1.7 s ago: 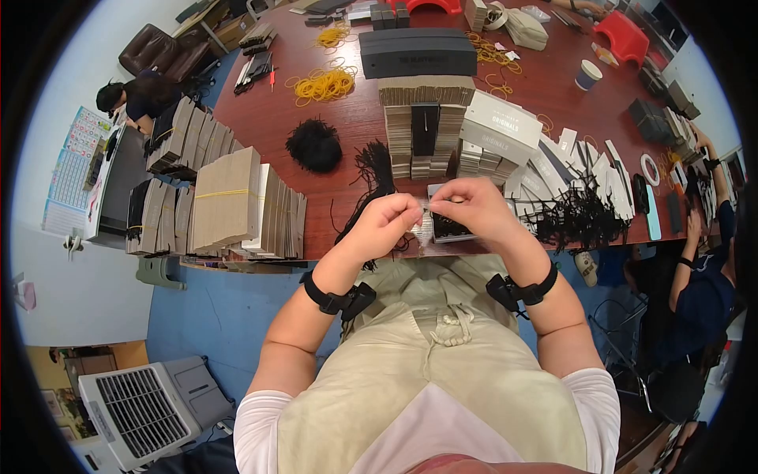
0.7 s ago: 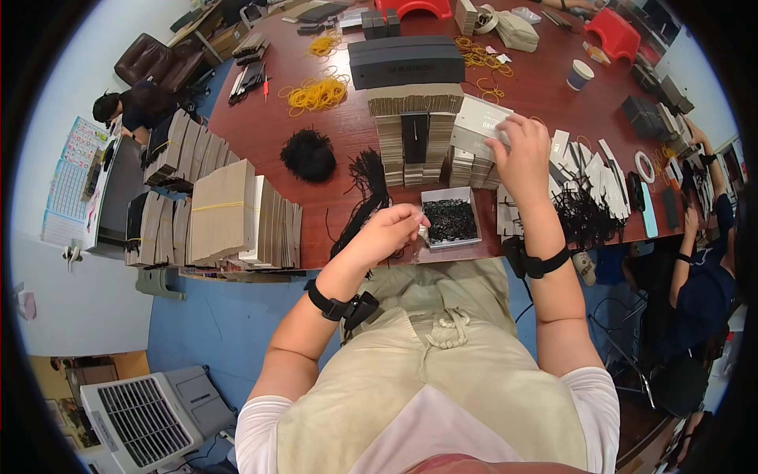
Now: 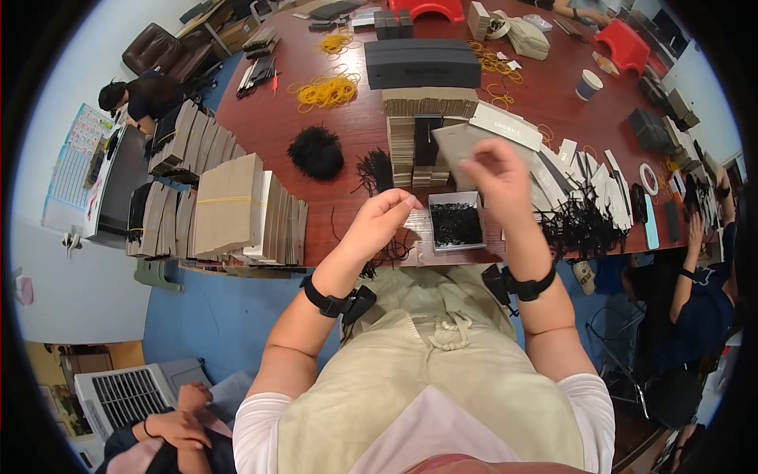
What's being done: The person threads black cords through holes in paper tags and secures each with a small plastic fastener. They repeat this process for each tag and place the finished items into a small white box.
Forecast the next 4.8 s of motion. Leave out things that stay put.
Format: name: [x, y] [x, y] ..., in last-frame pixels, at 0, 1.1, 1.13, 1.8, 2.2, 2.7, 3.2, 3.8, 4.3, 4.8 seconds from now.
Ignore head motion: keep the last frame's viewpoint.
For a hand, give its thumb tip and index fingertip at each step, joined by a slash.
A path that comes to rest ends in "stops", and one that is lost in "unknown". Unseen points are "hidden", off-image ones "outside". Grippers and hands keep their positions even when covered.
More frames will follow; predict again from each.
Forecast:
grey paper tag: [456, 152] [443, 140] [446, 141] [434, 174] [406, 187] [414, 186] [398, 209] [404, 219] [409, 216] [419, 220]
black cord: [417, 206] [411, 161] [411, 161] [414, 165] [419, 160] [419, 182] [425, 189] [416, 201] [421, 209] [427, 211]
left hand: [411, 201]/[417, 209] [402, 170]/[407, 181] [403, 171]/[408, 182] [400, 192]/[407, 200] [403, 201]/[411, 208] [395, 210]/[403, 205] [381, 200]/[380, 196] [413, 235]/[414, 201] [412, 232]/[410, 198] [422, 231]/[422, 199]
right hand: [464, 163]/[470, 157] [446, 148]/[462, 140] [446, 149]/[461, 141] [427, 187]/[441, 176] [426, 160]/[420, 149] [443, 140]/[437, 148] [456, 173]/[438, 156] [417, 202]/[406, 200] [440, 197]/[438, 197] [427, 217]/[455, 231]

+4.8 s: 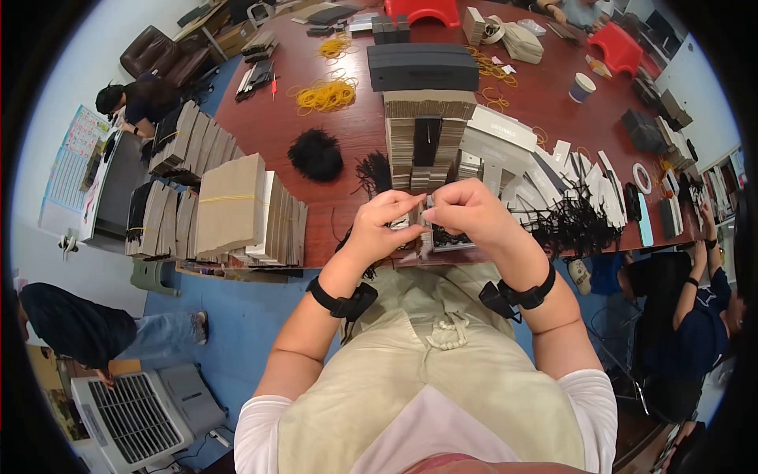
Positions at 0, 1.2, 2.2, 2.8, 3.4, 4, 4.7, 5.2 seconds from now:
black cord: hidden [414, 218] [409, 239] [442, 252] [416, 250] [430, 210] [424, 206] [422, 204]
left hand: [423, 230]/[423, 198] [408, 221]/[404, 218] [398, 205]/[407, 209] [415, 212]/[427, 241] [383, 186]/[395, 201] [430, 227]/[434, 232] [419, 209]/[419, 212] [417, 206]/[417, 209]
right hand: [429, 214]/[456, 227] [484, 203]/[482, 196] [431, 303]/[434, 299] [430, 278]/[428, 273] [476, 264]/[471, 261] [438, 201]/[433, 199] [450, 204]/[452, 203] [452, 211]/[456, 209]

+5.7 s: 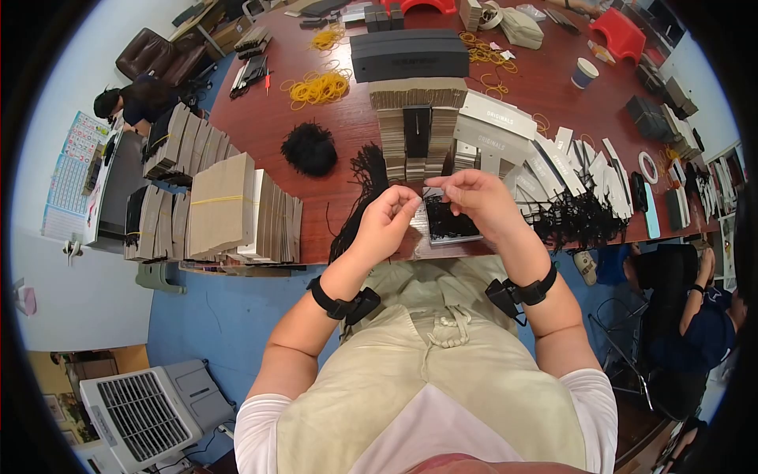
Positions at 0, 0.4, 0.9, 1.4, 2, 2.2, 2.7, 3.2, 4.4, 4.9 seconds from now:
black cord: [423, 197] [422, 202] [421, 195] [415, 225] [424, 198] [420, 199] [422, 202] [428, 196] [420, 207] [419, 213]
small black plastic fastener: [434, 187] [426, 196] [424, 189] [424, 194] [423, 200] [419, 201] [422, 204] [421, 205] [420, 204] [420, 213]
left hand: [417, 203]/[417, 203] [417, 205]/[419, 203] [412, 199]/[415, 201] [406, 219]/[401, 218] [415, 202]/[415, 200] [413, 201]/[410, 199] [413, 205]/[412, 194] [412, 212]/[412, 209] [407, 211]/[410, 207] [410, 218]/[413, 214]
right hand: [449, 188]/[443, 188] [434, 191]/[427, 191] [426, 196]/[418, 187] [426, 217]/[427, 213] [423, 204]/[426, 201] [423, 203]/[425, 201] [428, 199]/[434, 198] [428, 204]/[434, 203] [438, 197]/[438, 187] [427, 214]/[428, 212]

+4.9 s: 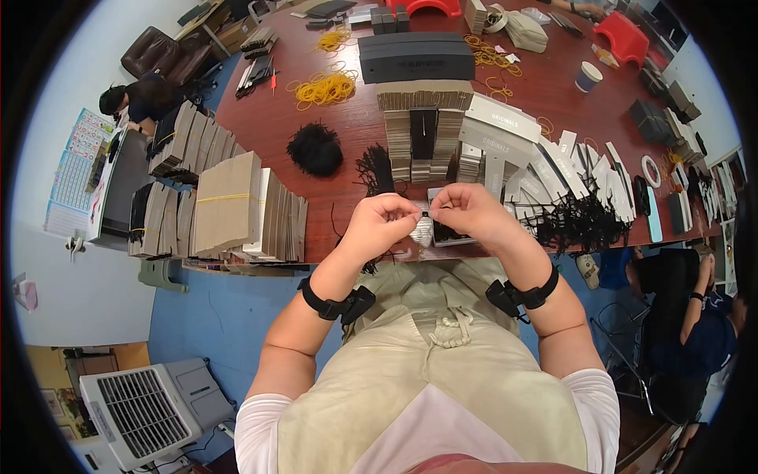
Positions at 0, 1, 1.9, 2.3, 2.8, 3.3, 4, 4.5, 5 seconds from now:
grey paper tag: [494, 174] [494, 174] [477, 170] [427, 151] [424, 158] [423, 135] [425, 130] [414, 174] [403, 183]
black cord: [424, 213] [426, 218] [425, 205] [426, 155] [422, 141] [416, 137] [411, 150] [404, 179] [405, 177]
left hand: [415, 219]/[418, 215] [410, 223]/[406, 233] [415, 205]/[419, 218] [418, 165]/[427, 175] [413, 152]/[420, 157] [409, 140]/[413, 151] [404, 161]/[405, 174] [397, 182]/[402, 194] [388, 205]/[396, 200]
right hand: [432, 215]/[433, 213] [440, 211]/[444, 210] [484, 179]/[486, 175] [434, 153]/[438, 152] [433, 158]/[437, 158] [420, 143]/[446, 123] [417, 132]/[442, 120] [412, 191]/[421, 172] [425, 150]/[425, 158]

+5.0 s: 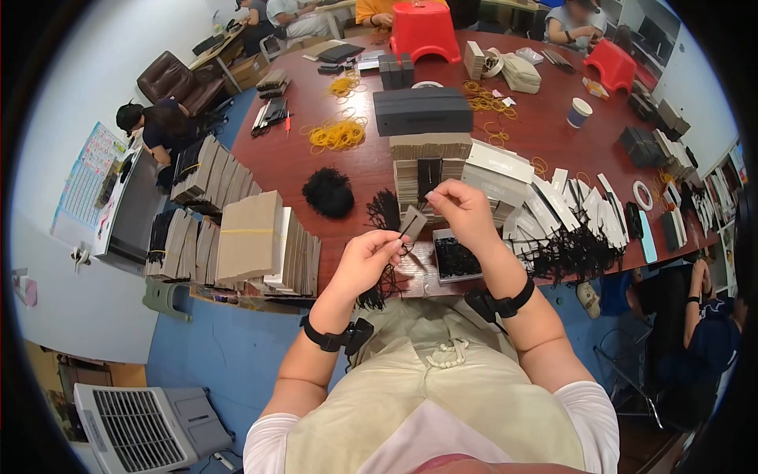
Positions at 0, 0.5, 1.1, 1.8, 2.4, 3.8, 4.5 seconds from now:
grey paper tag: [412, 224] [407, 212] [415, 239] [414, 259] [436, 258] hidden hidden
black cord: [413, 219] [417, 209] [426, 217] [421, 249] hidden hidden hidden
black cord: hidden hidden hidden hidden hidden [402, 248] [418, 233]
left hand: [398, 244]/[405, 240] [380, 230]/[384, 219] [424, 253]/[421, 222] [421, 268]/[420, 243] [436, 270]/[439, 222] [399, 241]/[406, 269] [406, 235]/[411, 249]
right hand: [431, 195]/[431, 202] [449, 200]/[435, 188] [434, 216]/[419, 210] [429, 248]/[437, 256] [442, 252]/[447, 251] [418, 248]/[409, 245] [430, 237]/[423, 237]

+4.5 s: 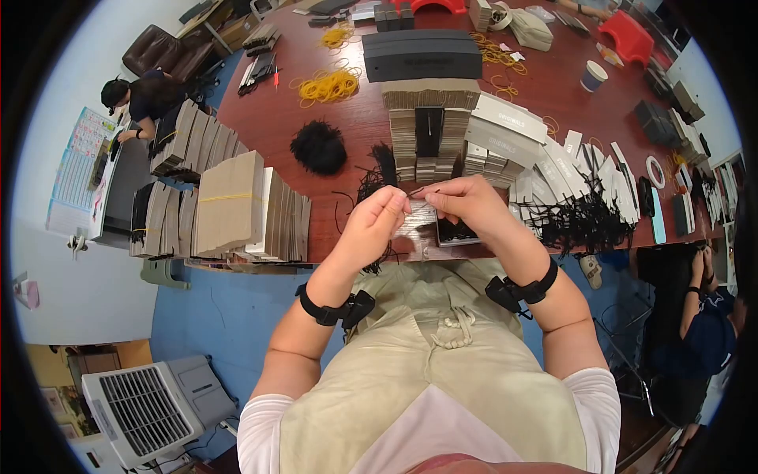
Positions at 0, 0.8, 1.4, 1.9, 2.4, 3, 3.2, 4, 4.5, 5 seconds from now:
black cord: [416, 193] [421, 185] [428, 199] [432, 202] [432, 199] [430, 195] [431, 198] [435, 201] [443, 214] [425, 219]
small black plastic fastener: hidden hidden hidden [443, 195] [433, 192] [429, 189] [431, 190] [437, 194] [442, 216] hidden
left hand: [401, 196]/[407, 212] [419, 192]/[425, 194] [420, 201]/[421, 204] [427, 205]/[427, 205] [426, 207]/[428, 205] [425, 202]/[429, 204] [425, 205]/[429, 205] [425, 207]/[430, 206] [434, 221]/[435, 224] [429, 197]/[425, 188]
right hand: [429, 198]/[421, 197] [432, 184]/[424, 185] [457, 210]/[459, 207] [457, 188]/[454, 189] [442, 193]/[434, 190] [441, 193]/[432, 187] [440, 194]/[431, 187] [438, 200]/[425, 196] [450, 209]/[446, 208] [426, 229]/[425, 223]

